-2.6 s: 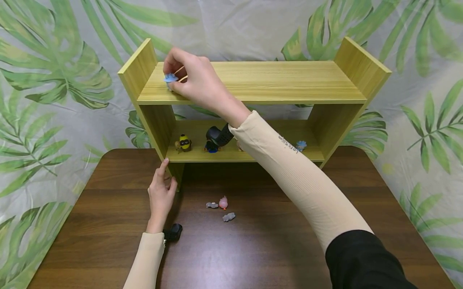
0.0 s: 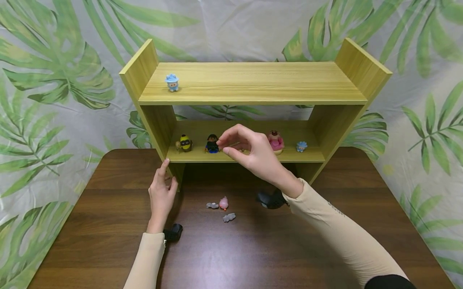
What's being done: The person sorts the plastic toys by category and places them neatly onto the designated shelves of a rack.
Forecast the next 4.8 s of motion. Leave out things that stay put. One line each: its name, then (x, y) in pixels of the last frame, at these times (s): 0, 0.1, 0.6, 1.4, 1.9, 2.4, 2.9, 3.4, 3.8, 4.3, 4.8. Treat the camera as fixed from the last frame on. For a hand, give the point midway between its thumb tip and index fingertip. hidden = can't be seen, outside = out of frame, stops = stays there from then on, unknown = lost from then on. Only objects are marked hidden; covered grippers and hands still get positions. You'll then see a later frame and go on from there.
pink duck toy: (224, 203) (224, 203) (224, 203) (224, 203) (223, 204) (224, 203) (224, 203) (225, 201) (226, 200) (228, 198) (231, 196)
right hand: (225, 146) (226, 150) (228, 168) (227, 192) (227, 199) (224, 199) (223, 203) (226, 200) (227, 198) (229, 197) (232, 195)

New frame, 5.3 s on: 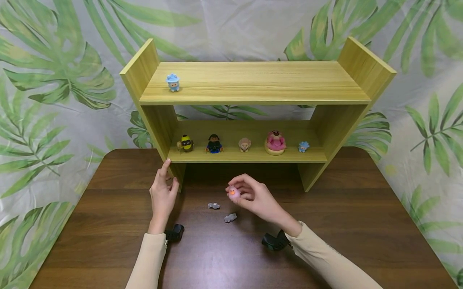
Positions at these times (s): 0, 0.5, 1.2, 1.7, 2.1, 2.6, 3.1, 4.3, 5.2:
pink duck toy: (234, 193) (236, 190) (235, 186) (235, 182) (236, 179) (236, 173) (234, 163) (233, 139) (228, 114)
right hand: (234, 192) (236, 188) (236, 183) (237, 180) (237, 176) (237, 171) (238, 162) (236, 138) (230, 114)

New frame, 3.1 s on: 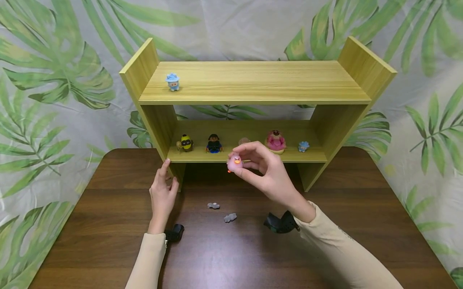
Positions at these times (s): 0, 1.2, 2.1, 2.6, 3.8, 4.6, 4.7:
pink duck toy: (234, 163) (233, 139) (228, 114) (225, 101) (216, 76) stops
right hand: (238, 162) (236, 138) (230, 113) (227, 100) (216, 73) (214, 76) (214, 76)

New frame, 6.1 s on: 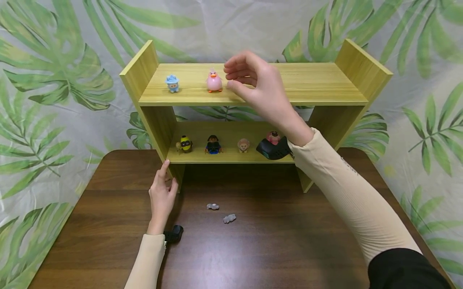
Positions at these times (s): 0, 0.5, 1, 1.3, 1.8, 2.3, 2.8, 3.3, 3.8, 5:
right hand: (230, 77) (240, 86) (245, 97) (246, 108) (243, 131) (240, 157) (239, 177) (238, 196) (237, 210) (232, 219)

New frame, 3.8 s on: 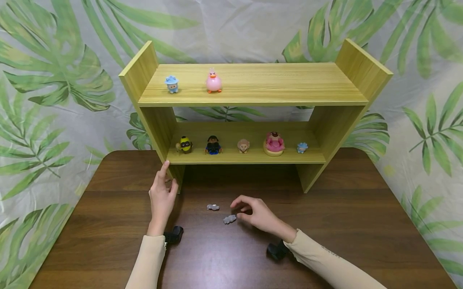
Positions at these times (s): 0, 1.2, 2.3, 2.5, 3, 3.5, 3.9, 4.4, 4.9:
grey bunny-hood figurine: (230, 219) (229, 220) (235, 209) (236, 207) (241, 198) (248, 190) (250, 184) (254, 176) (258, 165)
right hand: (237, 210) (232, 219) (237, 208) (238, 205) (243, 195) (249, 187) (252, 180) (255, 172) (260, 161)

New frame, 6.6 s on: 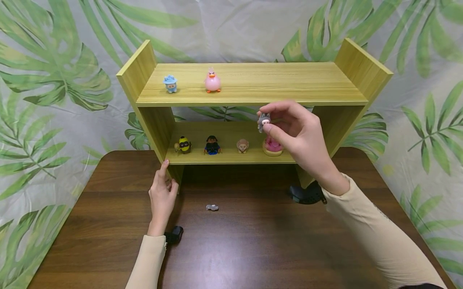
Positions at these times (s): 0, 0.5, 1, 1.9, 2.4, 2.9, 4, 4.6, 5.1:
grey bunny-hood figurine: (263, 123) (265, 109) (263, 93) (261, 81) stops
right hand: (266, 120) (267, 106) (264, 91) (262, 79) (260, 80) (262, 79) (280, 80) (289, 97) (278, 121)

